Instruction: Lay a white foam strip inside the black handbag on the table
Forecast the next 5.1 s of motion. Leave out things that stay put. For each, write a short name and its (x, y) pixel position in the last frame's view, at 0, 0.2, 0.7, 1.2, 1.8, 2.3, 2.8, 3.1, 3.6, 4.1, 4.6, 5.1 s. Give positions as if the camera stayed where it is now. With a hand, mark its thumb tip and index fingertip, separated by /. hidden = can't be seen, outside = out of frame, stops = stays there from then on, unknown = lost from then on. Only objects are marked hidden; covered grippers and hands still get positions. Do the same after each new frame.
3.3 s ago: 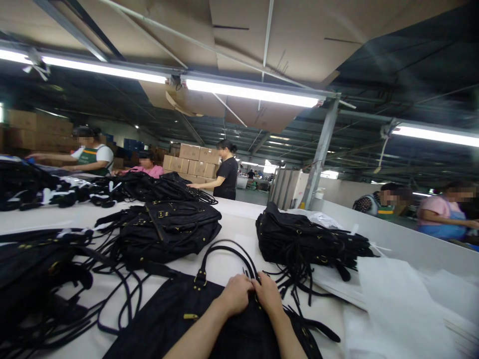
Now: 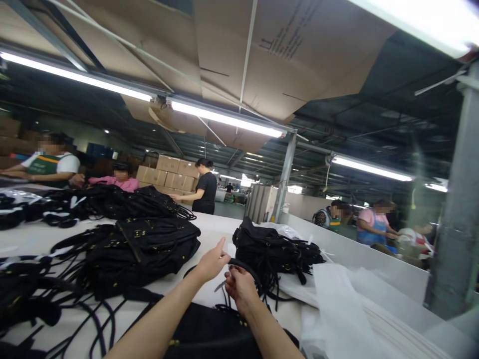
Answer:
black handbag: (210, 334) (213, 334) (214, 334) (213, 331) (212, 330) (212, 331) (212, 328) (213, 329) (212, 349) (201, 356) (179, 323) (178, 332)
small white tie strip: (222, 282) (235, 259) (233, 257) (231, 262) (229, 263) (230, 259) (230, 266) (232, 254) (218, 267) stops
left hand: (227, 257)/(226, 240) (233, 260)/(236, 252) (233, 260)/(232, 265) (228, 255)/(227, 259) (227, 260)/(227, 262) (223, 261)/(227, 261) (220, 260)/(225, 261) (220, 266)/(228, 264) (211, 279)/(227, 261) (177, 304)/(180, 283) (185, 303)/(183, 299) (187, 300)/(184, 297)
right hand: (228, 265)/(230, 265) (231, 269)/(232, 269) (239, 277)/(234, 268) (231, 256)/(232, 265) stops

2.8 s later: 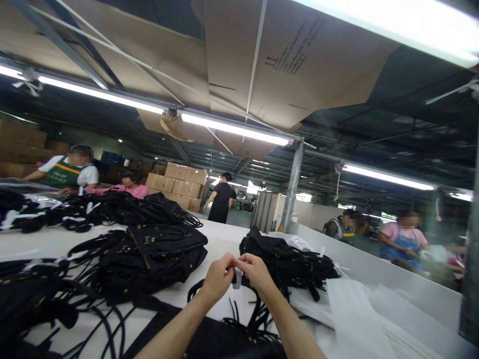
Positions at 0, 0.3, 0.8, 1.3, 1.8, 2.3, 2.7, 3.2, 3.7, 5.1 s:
black handbag: (221, 340) (222, 341) outside outside (187, 334) (186, 343) outside outside outside outside
small white tie strip: (238, 276) (239, 263) (225, 276) stops
left hand: (228, 270)/(234, 270) (228, 275)/(236, 274) (220, 289)/(235, 270) (185, 313)/(188, 292) (193, 313)/(190, 308) (195, 310)/(192, 307) (193, 312)/(193, 305) outside unknown

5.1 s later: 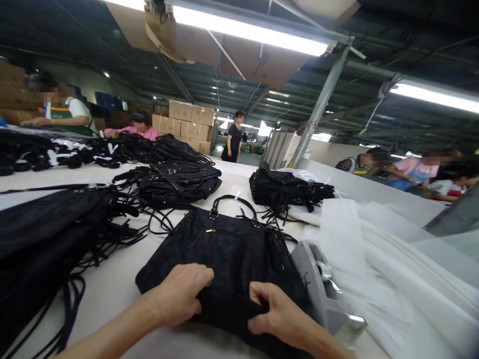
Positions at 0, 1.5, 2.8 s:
black handbag: (225, 271) (231, 256) (228, 252)
left hand: (195, 307)/(207, 292) (239, 257)/(231, 256) (219, 278)/(232, 274)
right hand: (256, 331)/(263, 310) (262, 284)/(271, 280) unknown

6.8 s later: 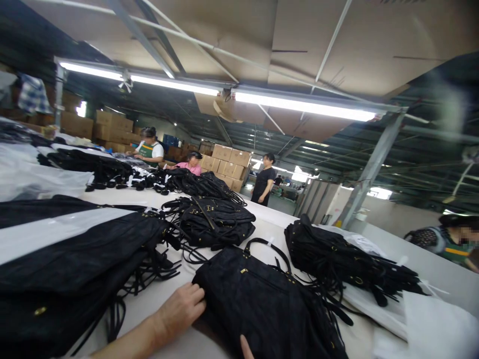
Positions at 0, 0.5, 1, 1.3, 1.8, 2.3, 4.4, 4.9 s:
black handbag: (266, 309) (261, 290) (270, 321) (267, 328) (265, 333) (252, 319) (246, 293) (246, 293)
left hand: (202, 306)/(201, 311) (203, 305)/(222, 305) (204, 316)/(229, 308) (217, 313)/(232, 306) (206, 339)/(226, 324) outside unknown

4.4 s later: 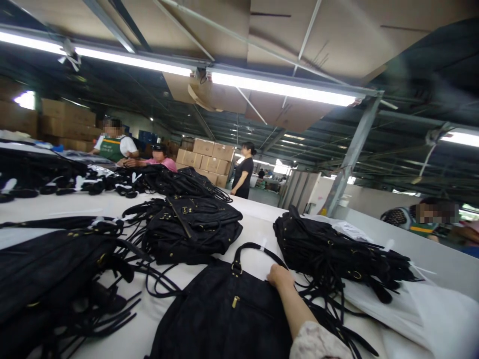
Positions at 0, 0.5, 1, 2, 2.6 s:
black handbag: (232, 317) (232, 317) (228, 344) outside outside
wide white foam strip: (258, 264) (261, 262) (266, 287) outside outside
right hand: (268, 274)/(272, 272) (263, 255)/(265, 260) (275, 324)/(273, 318) outside outside

